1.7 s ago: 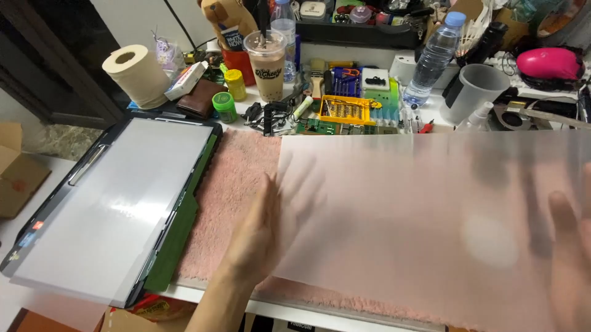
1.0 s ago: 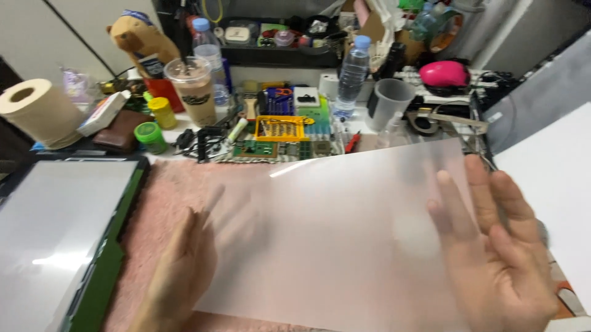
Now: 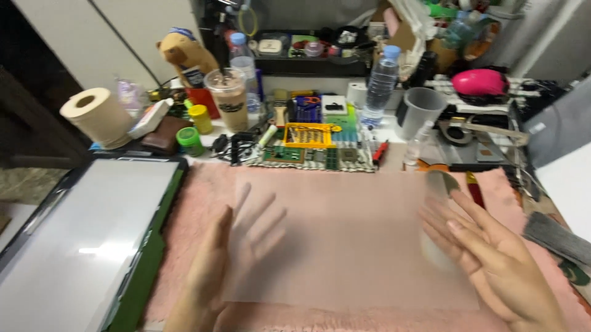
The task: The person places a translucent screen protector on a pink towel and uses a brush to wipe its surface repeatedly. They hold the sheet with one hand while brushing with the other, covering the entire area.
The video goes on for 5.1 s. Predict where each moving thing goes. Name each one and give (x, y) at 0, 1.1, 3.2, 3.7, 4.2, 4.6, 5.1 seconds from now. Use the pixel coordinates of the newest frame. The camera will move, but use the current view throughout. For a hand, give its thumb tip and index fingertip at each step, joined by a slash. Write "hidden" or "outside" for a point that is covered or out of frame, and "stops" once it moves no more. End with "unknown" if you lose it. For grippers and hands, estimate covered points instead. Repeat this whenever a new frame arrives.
frosted translucent sheet: (349, 240) (367, 256) outside stops
glossy translucent sheet: (83, 251) (83, 251) hidden (151, 224) (39, 313) (141, 267) (328, 250)
left hand: (226, 206)/(249, 184) (229, 210)/(245, 203) (273, 196)/(267, 183) (65, 270)/outside outside (59, 259)/(76, 245) (236, 206)/(245, 203)

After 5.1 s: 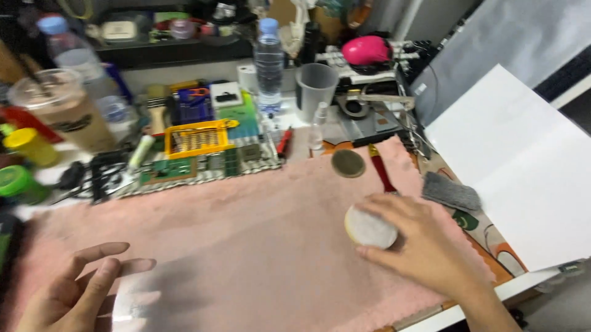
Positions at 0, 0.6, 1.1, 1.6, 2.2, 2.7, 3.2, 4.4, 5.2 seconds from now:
glossy translucent sheet: (254, 277) (266, 277) stops
round white pad: (371, 227) (439, 217) stops
small clear spray bottle: (318, 127) (318, 127) (280, 189) hidden hidden hidden hidden (386, 196) (316, 138)
red and yellow handled brush: (381, 171) (381, 171) (381, 171) (381, 171) (381, 171) (381, 171) (381, 171) (381, 171) (396, 195)
left hand: (116, 263)/(132, 254) (149, 261)/(148, 235) (136, 295)/(111, 245) (79, 285)/(88, 268) (64, 284)/(78, 269) (66, 282)/(75, 268) (61, 285)/(68, 270) (81, 281)/(83, 268) unknown
right hand: (364, 253)/(360, 207) (343, 151)/(364, 112) (289, 186)/(281, 150) (174, 250)/(153, 238) (228, 250)/(207, 240) (265, 235)/(248, 225) (301, 226)/(288, 216) (378, 209)/(375, 170) (379, 199)/(402, 190)

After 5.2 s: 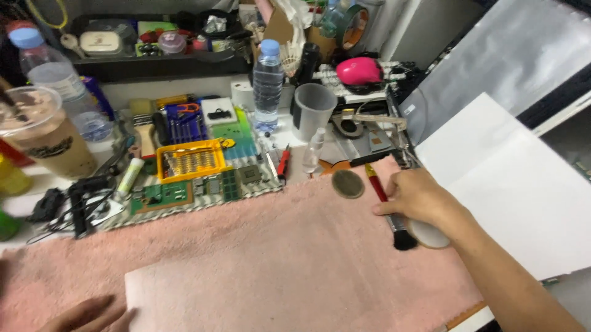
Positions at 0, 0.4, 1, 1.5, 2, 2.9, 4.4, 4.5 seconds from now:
red and yellow handled brush: (386, 205) (367, 179) (219, 224) (365, 180) (217, 258) (230, 274) (252, 307) outside
right hand: (372, 211)/(393, 200) (346, 196)/(347, 193) (202, 239)/(201, 242) (335, 185)/(332, 191) (193, 280)/(196, 274) (205, 301)/(210, 296) outside outside

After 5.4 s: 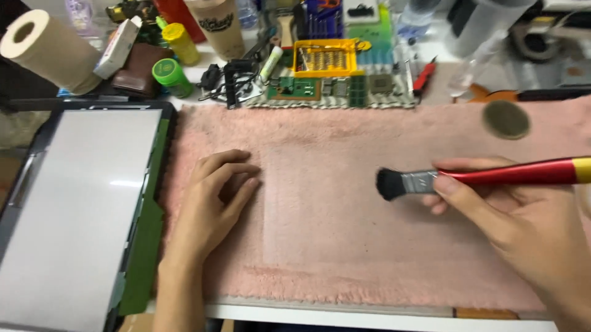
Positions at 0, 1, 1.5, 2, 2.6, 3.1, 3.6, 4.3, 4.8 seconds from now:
red and yellow handled brush: (494, 175) (285, 174) (298, 196) (313, 200) (331, 142) (352, 168) (384, 155) (404, 136) (425, 111)
left hand: (257, 182)/(260, 172) (253, 131)/(258, 125) (251, 129)/(256, 121) (252, 128)/(256, 123) (259, 133)/(261, 131) (259, 131)/(260, 130) (259, 131)/(261, 130) (266, 139)/(270, 134) (264, 139)/(268, 134)
right hand: (440, 183)/(437, 164) (289, 200)/(275, 195) (290, 212)/(289, 219) (302, 208)/(303, 219) (315, 163)/(309, 172) (337, 189)/(326, 195) (364, 177)/(354, 183) (386, 152)/(372, 154) (401, 137)/(390, 136)

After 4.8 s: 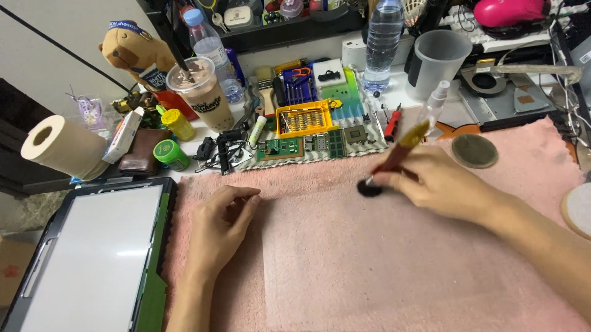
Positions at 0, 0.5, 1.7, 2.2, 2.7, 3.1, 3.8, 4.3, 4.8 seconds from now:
red and yellow handled brush: (395, 158) (406, 164) (502, 239) (507, 205) (547, 143) (358, 185) (278, 183) (287, 191) (283, 195)
right hand: (379, 183)/(371, 183) (391, 186)/(388, 189) (469, 239)/(450, 236) (487, 216)/(480, 227) (489, 170)/(472, 166) (326, 203)/(328, 197) (260, 204)/(261, 205) (268, 213)/(267, 213) (265, 207)/(260, 211)

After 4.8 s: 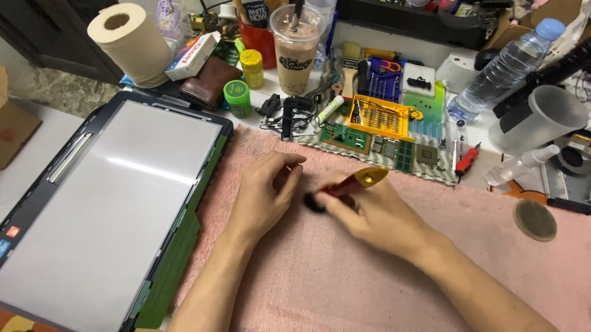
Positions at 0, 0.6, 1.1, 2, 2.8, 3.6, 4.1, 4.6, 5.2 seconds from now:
red and yellow handled brush: (345, 187) (343, 205) (335, 225) (332, 262) (324, 307) (337, 283) (350, 262) (349, 264) (348, 238)
left hand: (301, 169)/(306, 162) (304, 173)/(307, 162) (311, 188)/(311, 172) (314, 188)/(307, 178) stops
right hand: (324, 192)/(313, 192) (316, 216)/(313, 221) (312, 235)/(305, 236) (305, 278)/(307, 274) (300, 313)/(296, 308) (327, 292)/(336, 297) (335, 289)/(336, 291) (327, 280)/(320, 277) (325, 252)/(321, 250)

